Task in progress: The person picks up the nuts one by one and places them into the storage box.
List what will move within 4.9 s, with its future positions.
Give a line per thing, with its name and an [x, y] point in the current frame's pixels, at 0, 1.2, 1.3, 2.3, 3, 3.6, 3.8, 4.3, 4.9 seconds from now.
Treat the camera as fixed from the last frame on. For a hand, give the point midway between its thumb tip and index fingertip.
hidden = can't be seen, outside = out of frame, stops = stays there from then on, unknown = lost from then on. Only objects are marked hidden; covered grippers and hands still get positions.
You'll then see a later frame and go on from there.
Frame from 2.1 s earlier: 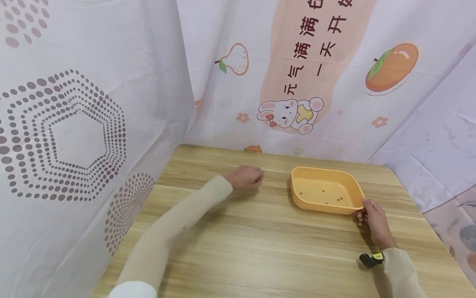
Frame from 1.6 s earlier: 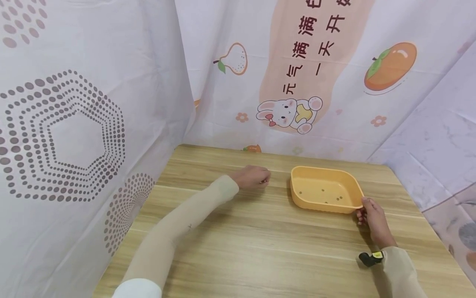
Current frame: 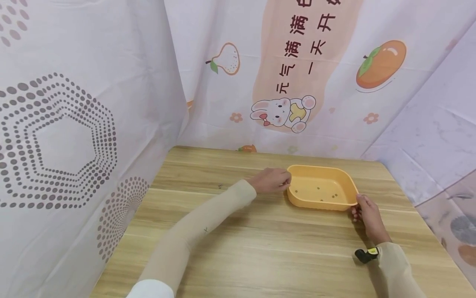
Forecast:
left hand: [286, 185] [290, 190] [290, 190] [252, 187] [224, 185] [217, 189] [217, 189] [215, 189] [213, 190]

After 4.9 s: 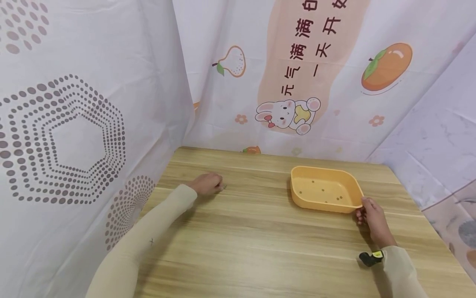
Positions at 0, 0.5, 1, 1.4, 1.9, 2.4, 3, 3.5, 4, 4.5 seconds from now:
small metal nut: [222, 188] [222, 188] [223, 188] [225, 187] [231, 186] [236, 185] [241, 184] [247, 183] [252, 183] [258, 184]
left hand: [218, 190] [219, 190] [221, 191] [223, 190] [227, 190] [232, 189] [239, 187] [245, 187] [250, 187] [256, 188]

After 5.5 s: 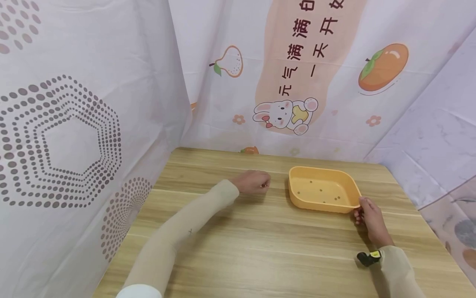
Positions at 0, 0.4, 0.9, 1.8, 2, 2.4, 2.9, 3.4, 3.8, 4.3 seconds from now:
small metal nut: [267, 185] [274, 185] [281, 184] [298, 190] [298, 190] [315, 188] stops
left hand: [265, 189] [271, 188] [280, 188] [295, 194] [296, 194] [295, 194] [294, 193] [289, 193] [283, 192] [268, 189]

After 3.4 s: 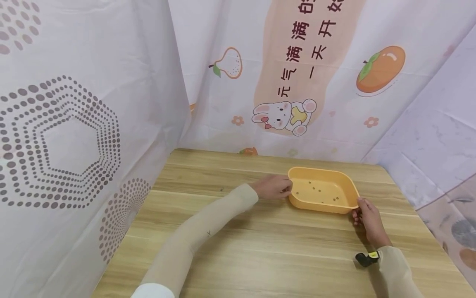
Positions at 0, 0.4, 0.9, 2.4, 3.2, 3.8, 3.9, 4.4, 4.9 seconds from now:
left hand: [288, 194] [282, 193] [267, 190] [229, 189] [219, 192] stops

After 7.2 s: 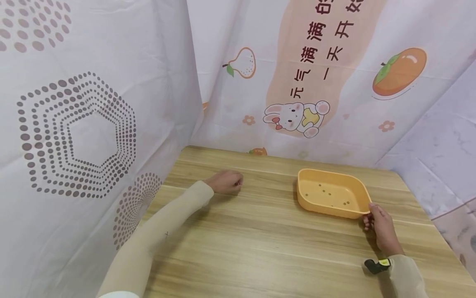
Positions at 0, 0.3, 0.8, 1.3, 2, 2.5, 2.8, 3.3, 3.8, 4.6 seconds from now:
small metal nut: [239, 184] [242, 184] [246, 183] [250, 184] [256, 184] [261, 183] [265, 184] [268, 184] [274, 183] [281, 184]
left hand: [237, 187] [240, 187] [243, 187] [248, 187] [254, 187] [259, 186] [263, 187] [267, 187] [272, 187] [280, 188]

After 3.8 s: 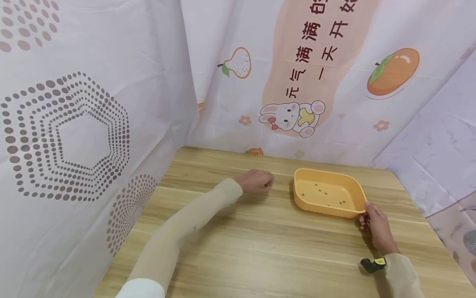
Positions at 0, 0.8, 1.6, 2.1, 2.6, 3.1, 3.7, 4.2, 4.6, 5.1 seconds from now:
small metal nut: [270, 184] [277, 184] [288, 186] [295, 187] [300, 191] [300, 192] [343, 204] stops
left hand: [268, 187] [276, 188] [287, 189] [292, 191] [299, 194] [299, 195] [294, 194] [272, 193] [253, 188] [234, 187]

